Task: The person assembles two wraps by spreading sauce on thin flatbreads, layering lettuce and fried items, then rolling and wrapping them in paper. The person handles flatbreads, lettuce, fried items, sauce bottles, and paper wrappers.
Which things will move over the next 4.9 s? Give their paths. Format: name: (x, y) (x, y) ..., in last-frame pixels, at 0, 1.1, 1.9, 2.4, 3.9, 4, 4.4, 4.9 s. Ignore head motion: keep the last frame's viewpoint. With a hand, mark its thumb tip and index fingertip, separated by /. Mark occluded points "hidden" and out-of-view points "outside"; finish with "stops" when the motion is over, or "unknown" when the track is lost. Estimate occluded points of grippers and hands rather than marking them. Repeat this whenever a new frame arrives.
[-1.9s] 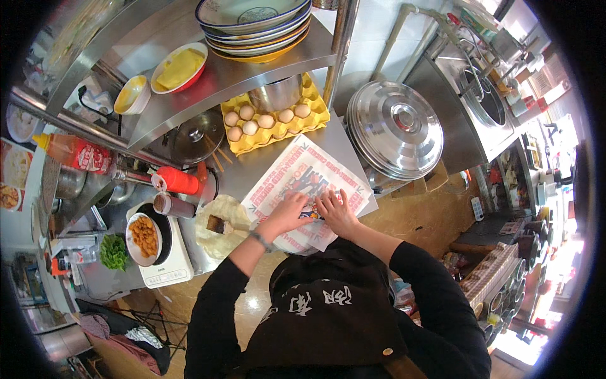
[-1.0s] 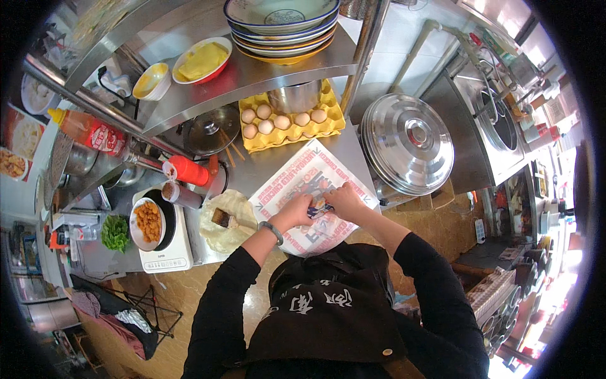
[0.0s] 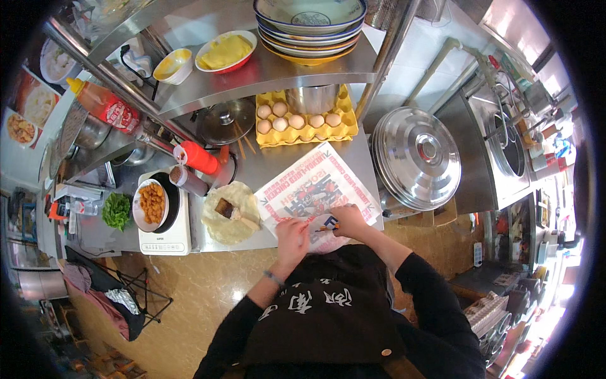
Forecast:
wrap rolled in printed paper: (322, 226) (307, 234) (293, 255) (293, 263) (183, 318) (171, 342) (159, 333) (118, 306)
left hand: (307, 231)/(301, 221) (318, 253)/(322, 239) (298, 271)/(309, 267) (293, 282)/(301, 276) (195, 327)/(191, 320) (184, 344)/(187, 335) (164, 341)/(167, 332) (121, 310)/(116, 308)
right hand: (335, 233)/(333, 215) (345, 207)/(346, 198) (339, 220)/(319, 212) (341, 234)/(332, 226) (154, 292)/(158, 305) (153, 313)/(148, 318) (151, 313)/(149, 306) (110, 282)/(112, 289)

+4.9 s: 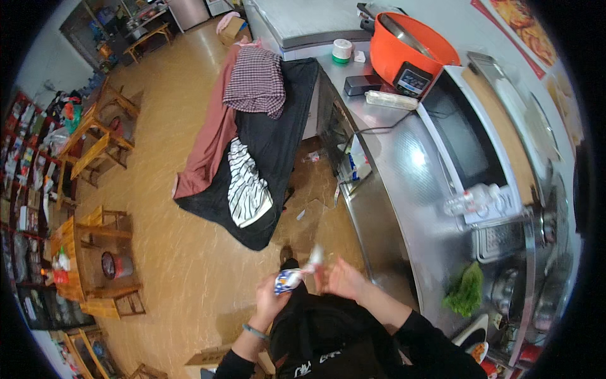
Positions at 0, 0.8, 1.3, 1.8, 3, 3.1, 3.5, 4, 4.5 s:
wrap rolled in printed paper: (289, 279) (259, 229) (267, 215) (267, 211) (329, 194) (345, 197) (414, 258) (445, 356) (449, 373)
small sealing sticker: hidden hidden hidden hidden (340, 197) (354, 202) (424, 281) outside outside
left hand: (285, 288)/(282, 277) (267, 240)/(266, 232) (274, 227)/(275, 216) (275, 223)/(276, 211) (329, 212)/(329, 194) (338, 212)/(343, 199) (400, 270)/(413, 258) (436, 370)/(452, 350) outside/(453, 369)
right hand: (335, 257)/(324, 266) (348, 199)/(351, 200) (350, 195)/(355, 192) (353, 198)/(356, 196) (342, 197)/(343, 199) (357, 204)/(359, 205) (425, 285)/(427, 285) outside outside

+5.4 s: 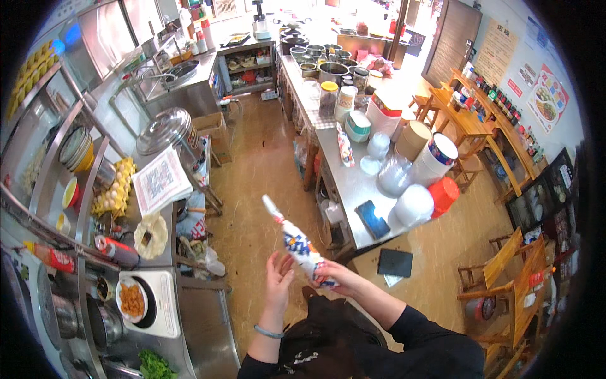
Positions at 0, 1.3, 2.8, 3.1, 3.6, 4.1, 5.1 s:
thin round flatbread: (151, 236) (151, 236) (168, 188) (160, 183) (166, 187) (160, 183) (160, 183)
sauce brush with pale handle: (148, 237) (148, 237) (162, 160) (152, 168) (160, 162) (152, 183) (162, 138)
dark sauce squeeze bottle: (121, 254) (121, 254) (121, 254) (121, 254) (121, 254) (121, 254) (142, 184)
left hand: (293, 272)/(279, 253) (181, 273)/(180, 271) (164, 205)/(168, 212) (153, 191)/(153, 196) (164, 204)/(162, 208) (146, 252)/(142, 271) (139, 191)/(148, 181)
right hand: (316, 273)/(305, 262) (173, 227)/(165, 225) (172, 168)/(176, 170) (161, 174)/(165, 175) (172, 169)/(174, 171) (167, 179)/(165, 178) (178, 147)/(178, 150)

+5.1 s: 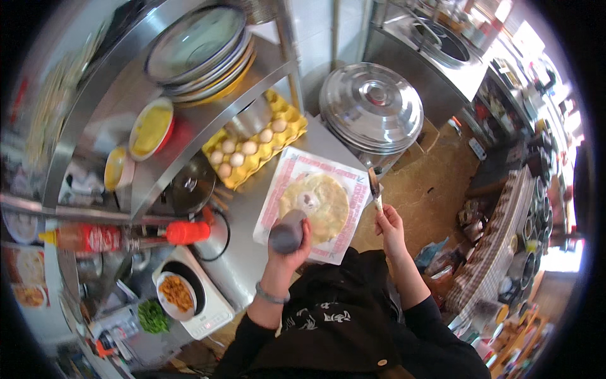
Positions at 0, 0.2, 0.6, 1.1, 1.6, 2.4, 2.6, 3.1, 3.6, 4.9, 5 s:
sauce brush with pale handle: (376, 189) (378, 194) (380, 196) (384, 197) (383, 199) (381, 198) (378, 193) (329, 211) (325, 224) (283, 232) (286, 227)
dark sauce squeeze bottle: (288, 231) (294, 231) (282, 223) (287, 221) (284, 224) (296, 236) (302, 244) (297, 235) (280, 230) (229, 264) (221, 265)
left hand: (276, 216)/(299, 213) (284, 218)/(308, 220) (280, 216)/(299, 216) (286, 215)/(301, 214) (280, 217)/(298, 215) (283, 224)/(305, 230) (303, 242)/(299, 236) (291, 250)/(286, 224) (279, 245)/(269, 221) (251, 261)/(230, 255) (244, 260)/(223, 255)
right hand: (378, 213)/(375, 209) (378, 215)/(376, 211) (379, 219)/(377, 214) (383, 220)/(381, 216) (382, 222)/(381, 217) (383, 221)/(381, 215) (386, 214)/(382, 207) (352, 220)/(344, 213) (352, 230)/(344, 225) (285, 257)/(277, 250) (292, 243)/(286, 235)

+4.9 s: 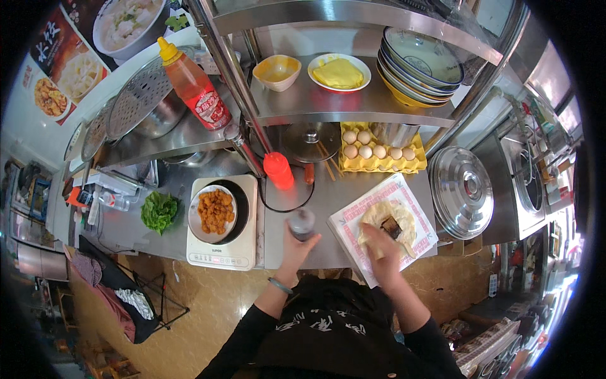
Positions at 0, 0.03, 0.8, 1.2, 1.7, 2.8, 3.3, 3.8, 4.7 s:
sauce brush with pale handle: (389, 228) (390, 227) (403, 229) (393, 231) (383, 210) (396, 250) (407, 235) (390, 252) (426, 237)
dark sauce squeeze bottle: (301, 224) (292, 219) (267, 188) stops
left hand: (315, 235)/(300, 217) (310, 230)/(293, 213) (351, 259)/(362, 246) (349, 259)/(355, 247) stops
right hand: (361, 250)/(361, 240) (372, 243)/(374, 234) (417, 237)/(419, 234) (399, 228)/(399, 227) (392, 203)/(392, 202) (405, 250)/(404, 250) (419, 232)/(418, 232) (414, 247)/(413, 246) (429, 234)/(428, 235)

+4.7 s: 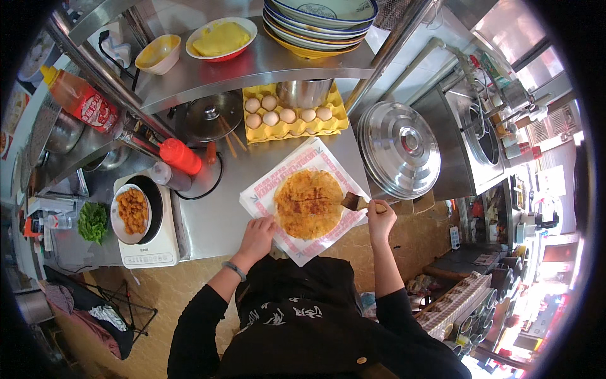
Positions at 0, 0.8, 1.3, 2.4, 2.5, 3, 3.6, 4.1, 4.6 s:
sauce brush with pale handle: (359, 203) (343, 211) (162, 211) hidden hidden hidden hidden hidden hidden
head of green lettuce: (93, 222) (93, 222) (93, 222) (99, 226) (97, 234) (97, 254) (96, 245) (92, 261) (100, 227)
single lettuce leaf: hidden hidden hidden hidden hidden hidden hidden (97, 220) (103, 230)
left hand: (271, 233)/(274, 226) (272, 234)/(278, 225) (214, 253)/(212, 248) (91, 226)/(91, 218) (90, 241)/(90, 229) (90, 255)/(95, 241) (87, 245)/(82, 234) (90, 262)/(83, 242) (93, 218)/(87, 215)
right hand: (363, 200)/(362, 200) (363, 202)/(363, 204) (191, 201)/(185, 201) (105, 197)/(105, 196) (102, 203)/(103, 202) (80, 233)/(82, 231) (88, 234)/(90, 228) (87, 225)/(91, 225) (95, 207)/(97, 203)

